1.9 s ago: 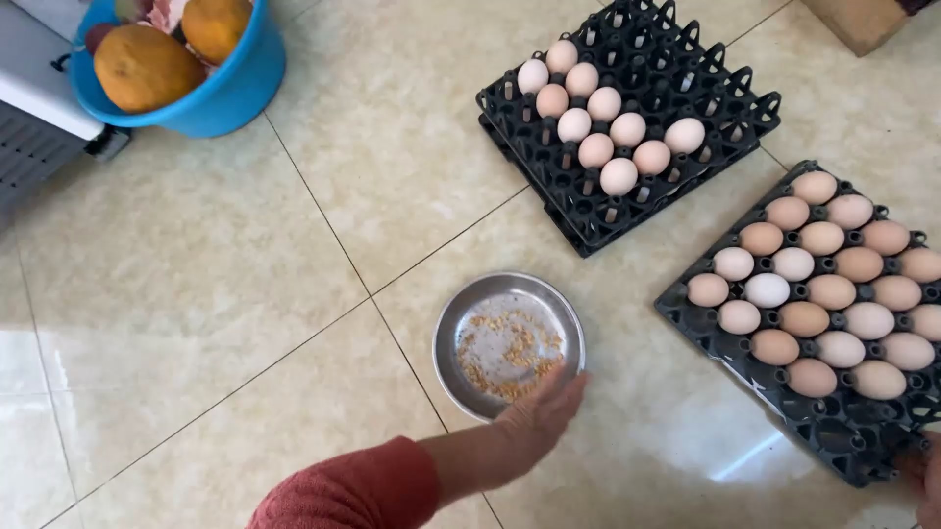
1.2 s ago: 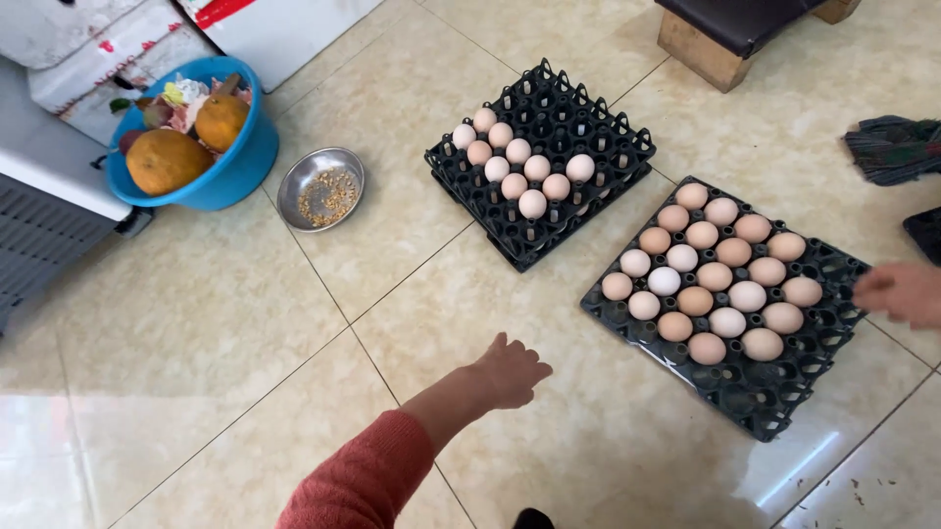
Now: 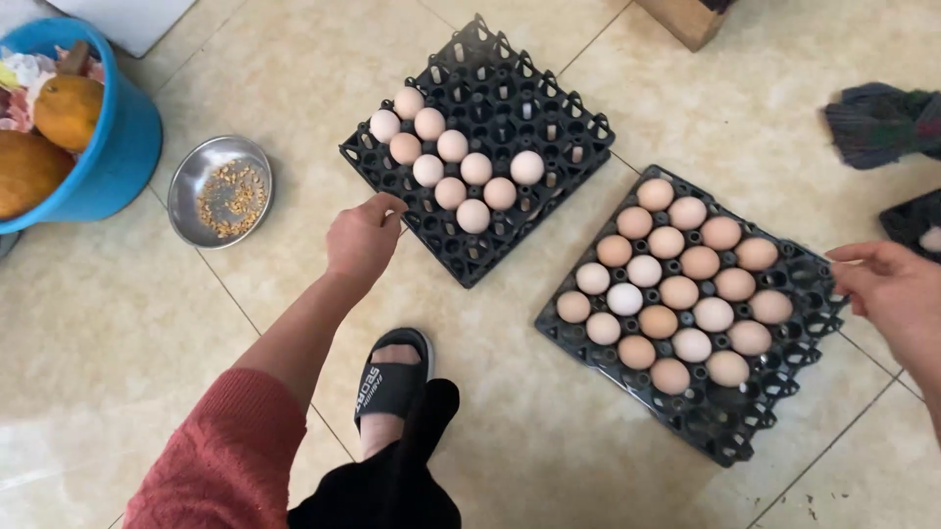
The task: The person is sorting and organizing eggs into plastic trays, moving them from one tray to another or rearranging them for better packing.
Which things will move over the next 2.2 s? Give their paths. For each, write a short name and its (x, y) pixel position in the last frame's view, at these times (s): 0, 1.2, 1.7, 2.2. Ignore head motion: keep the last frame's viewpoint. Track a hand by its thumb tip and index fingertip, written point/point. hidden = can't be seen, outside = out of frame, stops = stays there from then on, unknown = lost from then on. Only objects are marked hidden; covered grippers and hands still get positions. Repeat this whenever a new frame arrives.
pale pink egg: (473, 216) (516, 191) (504, 142) (487, 215)
right hand: (831, 263)/(828, 256) (504, 194)/(526, 174) (513, 139)/(502, 114) (489, 227)/(488, 199)

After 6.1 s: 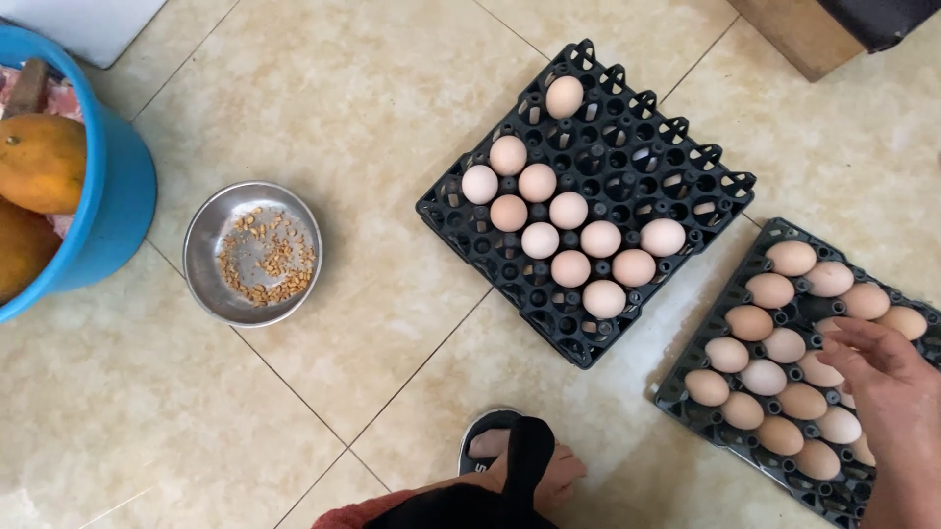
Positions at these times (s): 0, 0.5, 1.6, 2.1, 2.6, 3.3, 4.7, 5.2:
pale cream egg: (784, 345) (784, 345) (806, 360) (747, 199) (583, 137) stops
white egg: (763, 378) (763, 378) (763, 378) hidden hidden (745, 389) outside outside
left hand: outside (565, 493)/(574, 492) (553, 488)/(568, 492) unknown
right hand: (825, 341)/(836, 319) outside (829, 367)/(831, 339) (745, 222)/(761, 172) (621, 153)/(641, 105) (760, 409)/(758, 380) outside (927, 436)/(931, 415)

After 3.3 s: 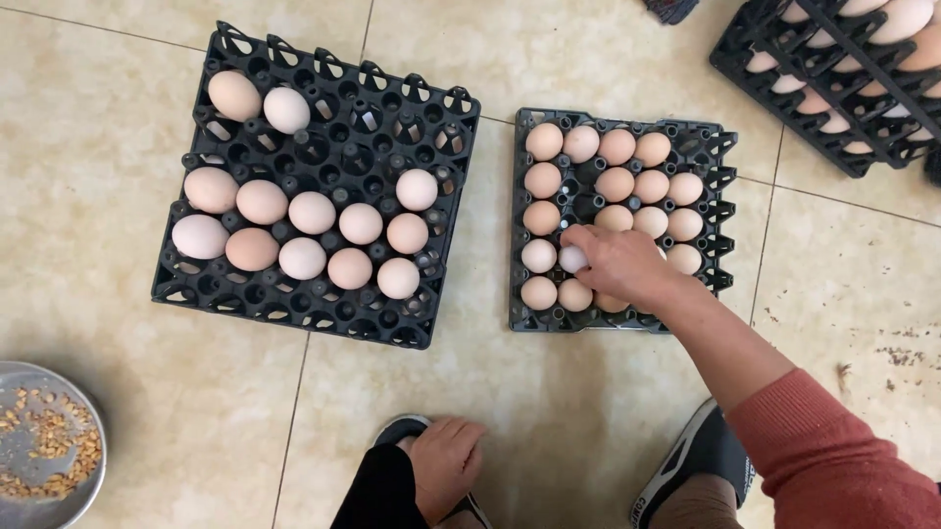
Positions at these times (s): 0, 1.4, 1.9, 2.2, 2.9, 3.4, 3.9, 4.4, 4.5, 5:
white egg: (573, 259) (859, 232) (826, 224) (807, 220) (766, 211) (835, 197) (854, 219) (860, 241) (864, 240) (700, 173)
pinkish tan egg: (651, 185) (651, 185) (651, 185) (642, 193) (722, 178) (808, 158) (828, 180) (833, 203) (835, 201) (648, 134)
off-white egg: (654, 259) (654, 259) (654, 259) (654, 259) (654, 259) (654, 259) (654, 259) (656, 267) (670, 259) (568, 188)
left hand: (469, 444)/(482, 438) (476, 377)/(495, 363) (512, 267)/(524, 265) (508, 265)/(520, 261) (502, 267)/(514, 262) (499, 271)/(512, 267) (621, 251)/(626, 250) (631, 261)/(639, 262) (661, 275)/(655, 245) (555, 207)/(566, 153)
right hand: (586, 270)/(574, 247) (817, 206)/(818, 212) (703, 216)/(699, 198) (652, 203)/(651, 180) (733, 195)/(708, 156) (811, 165)/(791, 135) (816, 186)/(801, 167) (825, 213)/(810, 185) (828, 214)/(805, 186) (662, 146)/(626, 106)

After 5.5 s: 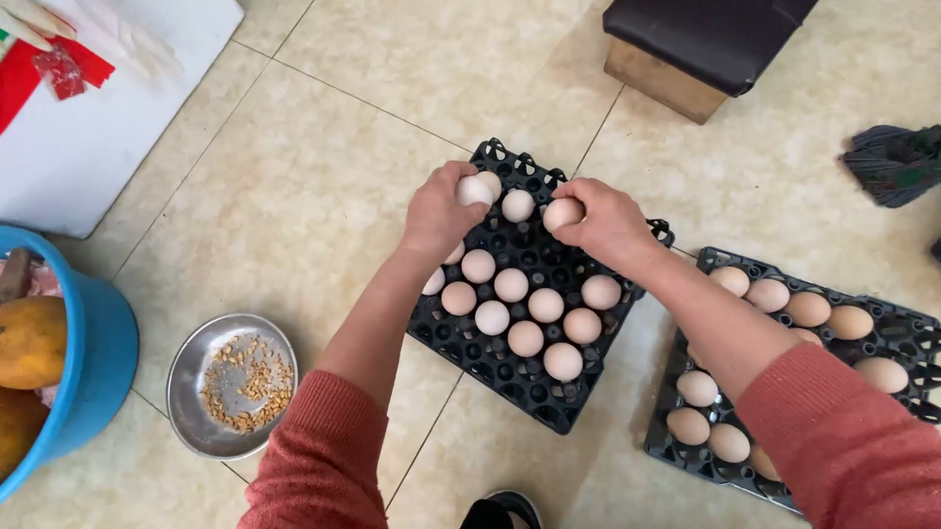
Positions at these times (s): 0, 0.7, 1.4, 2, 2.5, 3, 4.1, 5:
white egg: (743, 298) (585, 243) stops
off-white egg: (473, 193) (472, 218) stops
pale pink egg: (600, 291) (600, 291) (604, 291) (632, 290) (643, 326) (654, 363) (658, 421) (728, 512)
peach egg: (582, 325) (582, 325) (582, 325) (582, 325) (584, 326) (613, 328) (632, 374) (696, 457)
pale cream egg: (545, 304) (545, 304) (545, 304) (545, 304) (548, 305) (555, 305) (558, 315) (656, 437)
left hand: (486, 209)/(473, 172) (458, 212)/(460, 197) (454, 215)/(447, 194) (446, 231)/(452, 213) (540, 311)/(546, 287) (545, 323)/(550, 290) (562, 315)/(573, 293) (655, 438)/(662, 427)
right hand: (551, 231)/(554, 193) (577, 225)/(582, 207) (624, 284)/(617, 257) (650, 303)/(636, 264) (586, 341)/(580, 303) (627, 345)/(616, 308) (647, 385)/(623, 347) (705, 472)/(685, 432)

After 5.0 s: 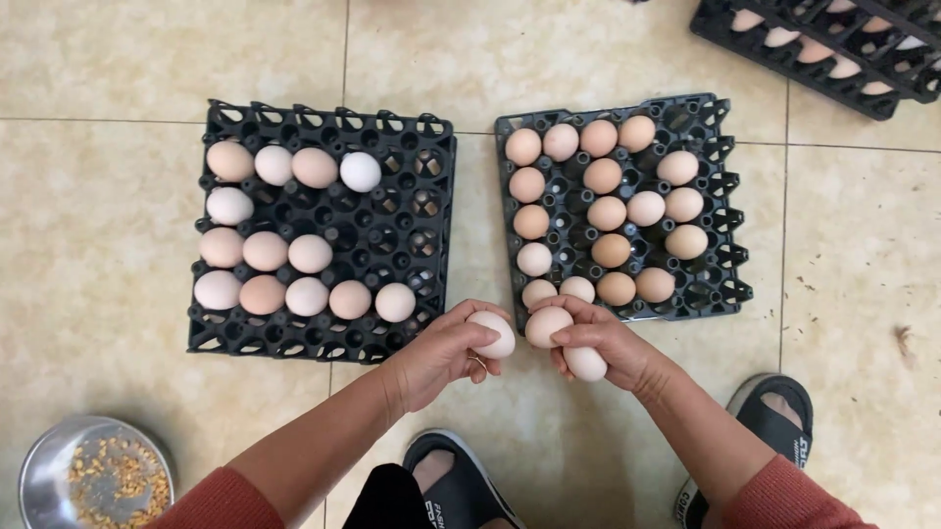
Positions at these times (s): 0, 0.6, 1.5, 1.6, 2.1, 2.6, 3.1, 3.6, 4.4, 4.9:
pale pink egg: (584, 360) (630, 310) (693, 242) (675, 244) stops
peach egg: (548, 326) (671, 252) (649, 250) (649, 250) (658, 243) (655, 220) (655, 249) (644, 251) hidden hidden
pale cream egg: (491, 335) (576, 268) (576, 257) stops
light peach egg: (678, 168) (678, 168) (678, 168) (678, 168) (678, 168) (678, 168) (678, 168) (674, 169) (553, 150) (407, 183)
left hand: (494, 335)/(506, 318) (582, 290)/(581, 246) (495, 251)/(502, 232) (489, 261)/(497, 239) (470, 251)/(491, 235) (463, 261)/(479, 244) (468, 273)/(482, 259) (481, 407)/(493, 394) (480, 425)/(486, 407) (451, 425)/(457, 407)
right hand: (556, 336)/(534, 308) (665, 277)/(678, 237) (684, 274)/(699, 257) (659, 270)/(674, 243) (670, 254)/(665, 226) (700, 236)/(662, 192) (641, 258)/(651, 224) (671, 176)/(675, 152) (560, 164)/(549, 128) (414, 195)/(401, 158)

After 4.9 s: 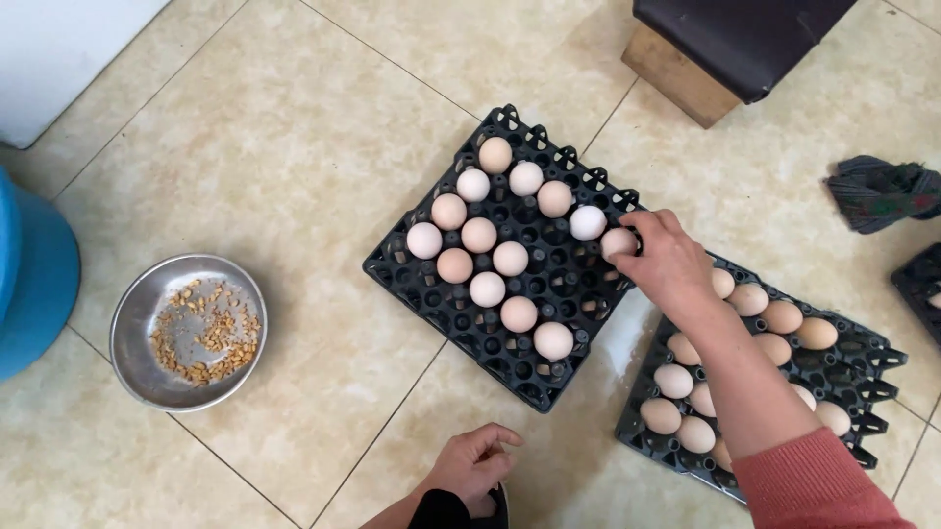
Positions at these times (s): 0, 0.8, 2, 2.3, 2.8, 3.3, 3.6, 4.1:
light peach egg: (448, 212) (448, 212) (448, 212) (452, 207) (441, 195) (401, 195) (420, 201) (499, 225)
pale pink egg: (510, 259) (510, 259) (510, 259) (514, 251) (545, 245) (505, 259) (541, 261) (585, 290)
pinkish egg: (478, 235) (478, 235) (478, 235) (478, 235) (478, 235) (478, 224) (524, 221) (596, 246)
left hand: (509, 458)/(519, 446) (482, 408)/(493, 396) (454, 173)/(443, 158) (444, 200)/(444, 190) (444, 202)/(443, 173) (387, 205)/(408, 160) (400, 213)/(423, 168) (476, 228)/(499, 194)
right hand: (622, 256)/(623, 223) (600, 326)/(592, 308) (565, 281)/(566, 255) (512, 266)/(513, 233) (531, 201)/(534, 221) (480, 241)/(478, 206) (553, 203)/(523, 198) (657, 233)/(599, 218)

